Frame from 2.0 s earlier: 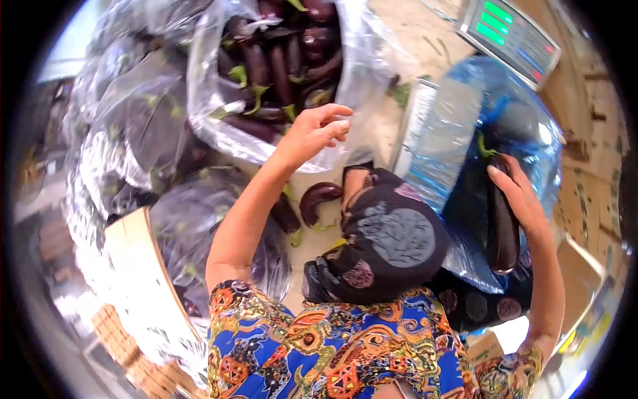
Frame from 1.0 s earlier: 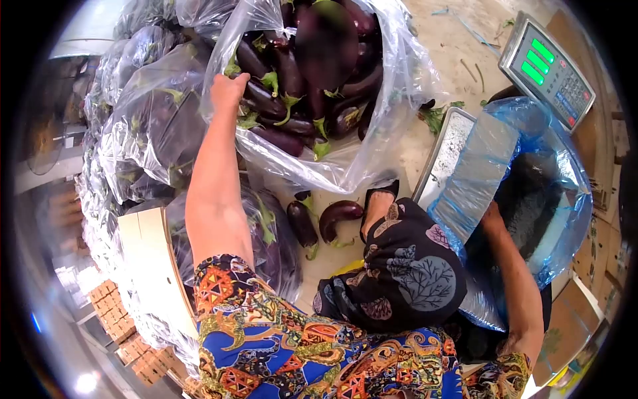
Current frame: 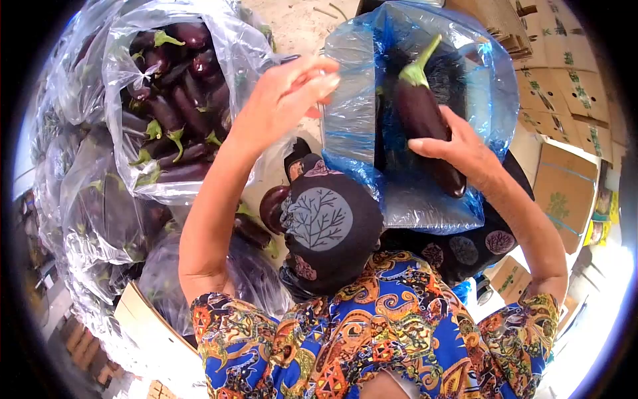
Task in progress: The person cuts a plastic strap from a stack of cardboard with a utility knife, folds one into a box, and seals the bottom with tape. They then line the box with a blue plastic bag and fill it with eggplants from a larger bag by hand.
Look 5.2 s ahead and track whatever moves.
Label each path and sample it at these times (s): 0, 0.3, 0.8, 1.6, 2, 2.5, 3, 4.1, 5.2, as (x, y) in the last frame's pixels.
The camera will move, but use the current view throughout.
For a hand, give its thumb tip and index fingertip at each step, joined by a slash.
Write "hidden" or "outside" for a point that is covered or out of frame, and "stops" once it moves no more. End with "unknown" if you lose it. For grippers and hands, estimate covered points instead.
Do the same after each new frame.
purple eggplant with straight stem: (429, 128) (401, 130) (408, 140) (403, 138) (396, 135) hidden hidden hidden hidden
thick glossy eggplant: (127, 127) (127, 127) (136, 127) (233, 100) (434, 111) (415, 131) (410, 110) (404, 93) hidden
large eggplant with hooked stem: (167, 115) (167, 115) (167, 115) (167, 115) (167, 115) (167, 115) (167, 115) (167, 115) (428, 76)
left hand: (329, 77)/(335, 72) (242, 121)/(248, 114) (153, 122)/(136, 134) (210, 145)/(236, 116) (351, 65)/(370, 62) (284, 134)/(298, 105) (410, 136)/(429, 99) (193, 154)/(189, 143) (409, 110)/(402, 80)
right hand: (411, 143)/(419, 110) (386, 127)/(390, 115) (400, 136)/(403, 118) (393, 117)/(364, 63) (423, 138)/(432, 87) (425, 154)/(417, 105) (417, 111)/(411, 72) (390, 89)/(401, 72) (443, 43)/(415, 56)

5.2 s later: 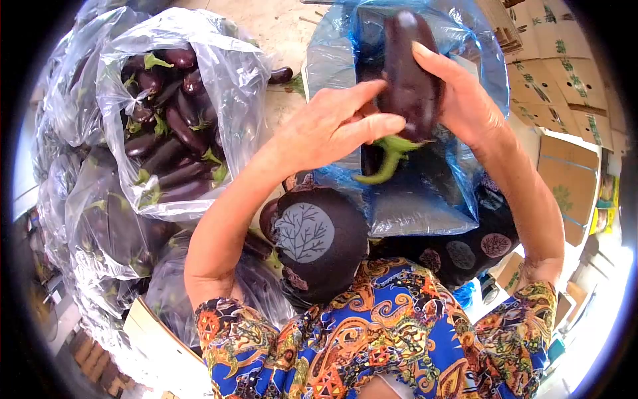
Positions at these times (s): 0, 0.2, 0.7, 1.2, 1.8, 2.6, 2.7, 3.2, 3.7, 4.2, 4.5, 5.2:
large eggplant with hooked stem: (410, 82) (427, 108) (405, 104) (400, 107) (394, 102) (446, 78) (452, 78) (419, 85) (418, 93) (396, 102) (392, 112) hidden
purple eggplant with long stem: (185, 130) (185, 130) (185, 130) (181, 122) (174, 128) (414, 128) (425, 144) (406, 149) (406, 149) hidden hidden hidden
left hand: (385, 123)/(380, 90) (355, 106)/(361, 92) (252, 148)/(255, 136) (190, 128)/(174, 130) (186, 134)/(175, 128) (410, 140)/(436, 142) (407, 148)/(426, 154) (371, 133)/(383, 132) (361, 148)/(374, 144) (390, 186)/(402, 169) (346, 171)/(360, 157) (293, 192)/(302, 187)
right hand: (418, 47)/(392, 63) (413, 74)/(419, 85) (395, 92)/(418, 79) (400, 123)/(419, 99) (394, 118)/(414, 103) (456, 80)/(446, 80) (452, 78)/(445, 82) (431, 89)/(435, 84) (422, 104)/(438, 98) (401, 147)/(406, 105) (410, 141)/(405, 98) (394, 126)/(405, 91)

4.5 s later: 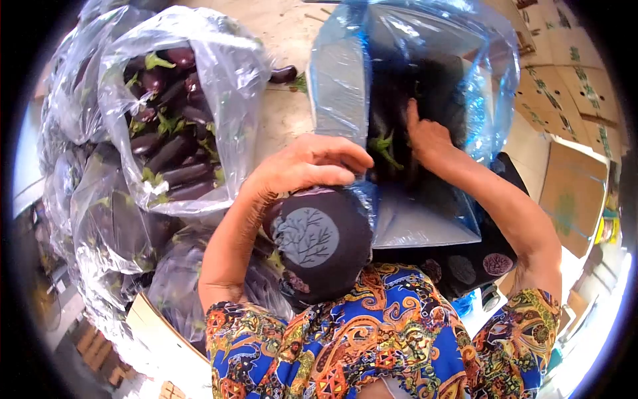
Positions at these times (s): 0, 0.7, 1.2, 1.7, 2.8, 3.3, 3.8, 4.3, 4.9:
large eggplant with hooked stem: (399, 115) hidden hidden hidden hidden hidden (407, 99) (491, 100) (540, 128)
purple eggplant with long stem: hidden hidden hidden hidden hidden hidden hidden (454, 126) (482, 122)
curved glossy eggplant: hidden hidden hidden hidden (188, 113) (206, 112) (180, 101) (273, 75) (399, 81)
left hand: (348, 180)/(363, 164) (296, 195)/(305, 189) (197, 136)/(199, 129) (269, 104)/(257, 83) (219, 121)/(216, 110) (224, 111)/(219, 106) (160, 122)/(179, 116) (219, 99)/(249, 86) (408, 74)/(398, 79)
right hand: (417, 145)/(413, 101) (400, 130)/(413, 94) (397, 151)/(405, 102) (397, 147)/(407, 106) (397, 139)/(407, 109) (399, 137)/(410, 109) (432, 137)/(429, 128) (528, 177)/(499, 147) (550, 210)/(524, 171)

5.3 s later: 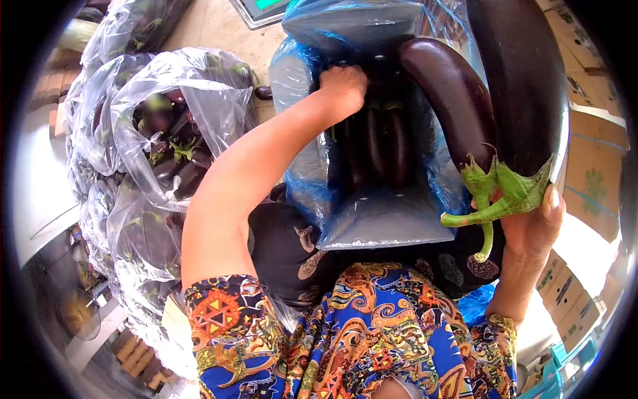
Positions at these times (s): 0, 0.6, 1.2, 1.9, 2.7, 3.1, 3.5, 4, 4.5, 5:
large eggplant with hooked stem: (520, 90) (518, 85) (517, 85) (449, 106) (400, 144) (402, 149) (395, 146) (394, 166) stops
purple eggplant with long stem: (456, 98) (451, 102) (447, 108) (416, 151) hidden hidden hidden hidden hidden hidden
curved glossy eggplant: (367, 75) (369, 79) (364, 87) (276, 203) (270, 206) stops
long purple eggplant with thin stem: hidden hidden hidden (206, 163) (206, 163) (204, 159) (174, 156) (211, 117) (273, 194) (265, 197)
left hand: (357, 99)/(353, 80) (355, 85)/(358, 78) (367, 103)/(361, 82) (268, 220)/(258, 208) (231, 151)/(222, 137) (204, 159)/(206, 145) (163, 170)/(169, 167) (195, 151)/(215, 124) (270, 206)/(263, 195) (272, 117)/(259, 106)
right hand: (550, 193)/(518, 143) (548, 195)/(515, 153) (545, 199)/(518, 156) (482, 202)/(468, 147) (396, 181)/(418, 144) (393, 181)/(416, 144) (390, 181)/(412, 140) (391, 198)/(408, 151) (386, 196)/(405, 150) (381, 194)/(401, 149)

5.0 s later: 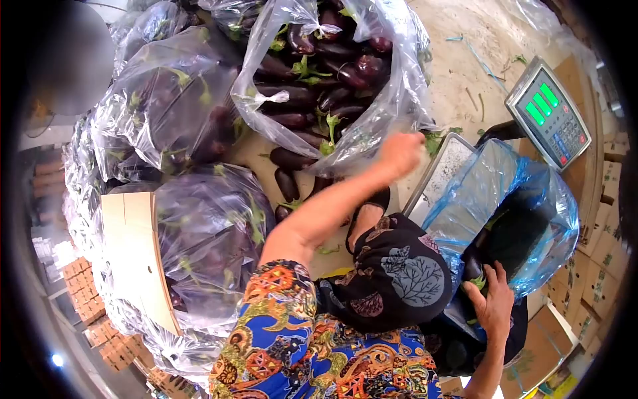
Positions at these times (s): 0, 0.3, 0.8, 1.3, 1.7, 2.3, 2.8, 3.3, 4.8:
clear plastic bag of eggplants: (329, 82) (332, 75) (348, 78) (337, 77) (341, 94) stops
short scarred eggplant: hidden hidden hidden (350, 130) (350, 130) (350, 130) (352, 129) (333, 118) (279, 183)
slim dark eggplant: hidden hidden hidden hidden hidden (370, 131) (370, 131) (370, 131) (351, 136)
left hand: (419, 147)/(416, 127) (409, 110)/(392, 85) (496, 127)/(493, 126) (513, 129)/(513, 130) (370, 155)/(371, 140) (394, 165)/(396, 157) (358, 137)/(365, 121) (323, 124)/(313, 104) (343, 153)/(331, 143)

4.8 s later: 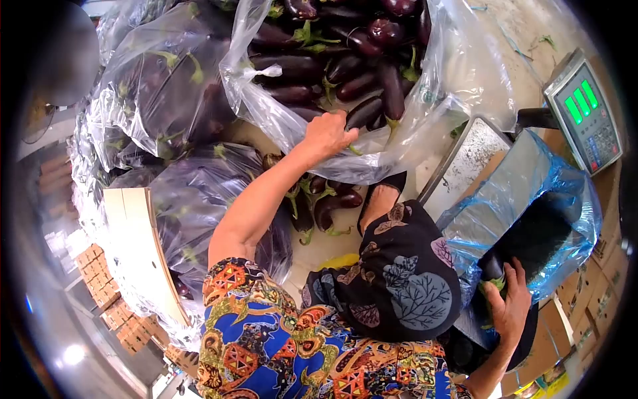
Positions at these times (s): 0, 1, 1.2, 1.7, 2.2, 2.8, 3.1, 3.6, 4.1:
clear plastic bag of eggplants: (344, 75) (344, 75) (344, 75) (344, 75) (343, 74) (352, 61) stops
slim dark eggplant: (364, 113) (374, 183) (374, 183) (374, 183) (374, 183) (374, 183) (374, 183) hidden hidden
small dark eggplant: (345, 69) (343, 66) (343, 65) (308, 167) (311, 171) (311, 171) (311, 171) hidden hidden
long thick dark eggplant: (287, 69) (287, 69) (287, 69) (287, 69) (287, 69) (291, 69) (348, 65) (339, 85) hidden
straight purple eggplant with green cap: hidden hidden hidden (320, 113) (320, 113) (320, 113) (320, 113) (323, 111) (450, 182)
left hand: (355, 130)/(341, 119) (352, 76)/(341, 60) (352, 80)/(347, 59) (302, 184)/(309, 147) (281, 139)/(281, 135) (262, 83)/(268, 53) (316, 71)/(320, 46) (328, 131)/(322, 111) (437, 184)/(435, 140)

